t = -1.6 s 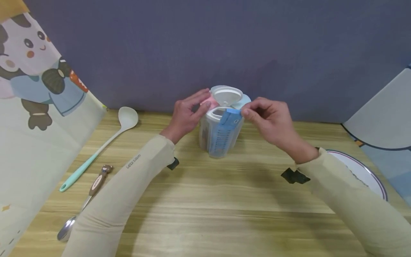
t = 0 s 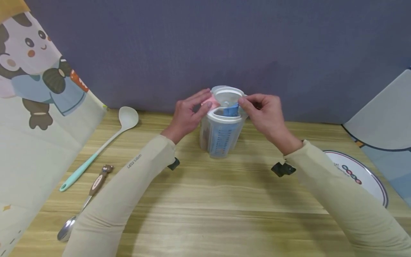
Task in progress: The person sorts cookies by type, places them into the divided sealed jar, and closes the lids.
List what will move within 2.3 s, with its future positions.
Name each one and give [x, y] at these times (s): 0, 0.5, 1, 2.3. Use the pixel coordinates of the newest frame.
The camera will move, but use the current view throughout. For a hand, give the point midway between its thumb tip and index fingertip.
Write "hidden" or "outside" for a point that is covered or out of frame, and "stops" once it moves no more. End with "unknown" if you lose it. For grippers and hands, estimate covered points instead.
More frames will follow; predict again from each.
right hand: [242, 100] [244, 100] [247, 90] unknown

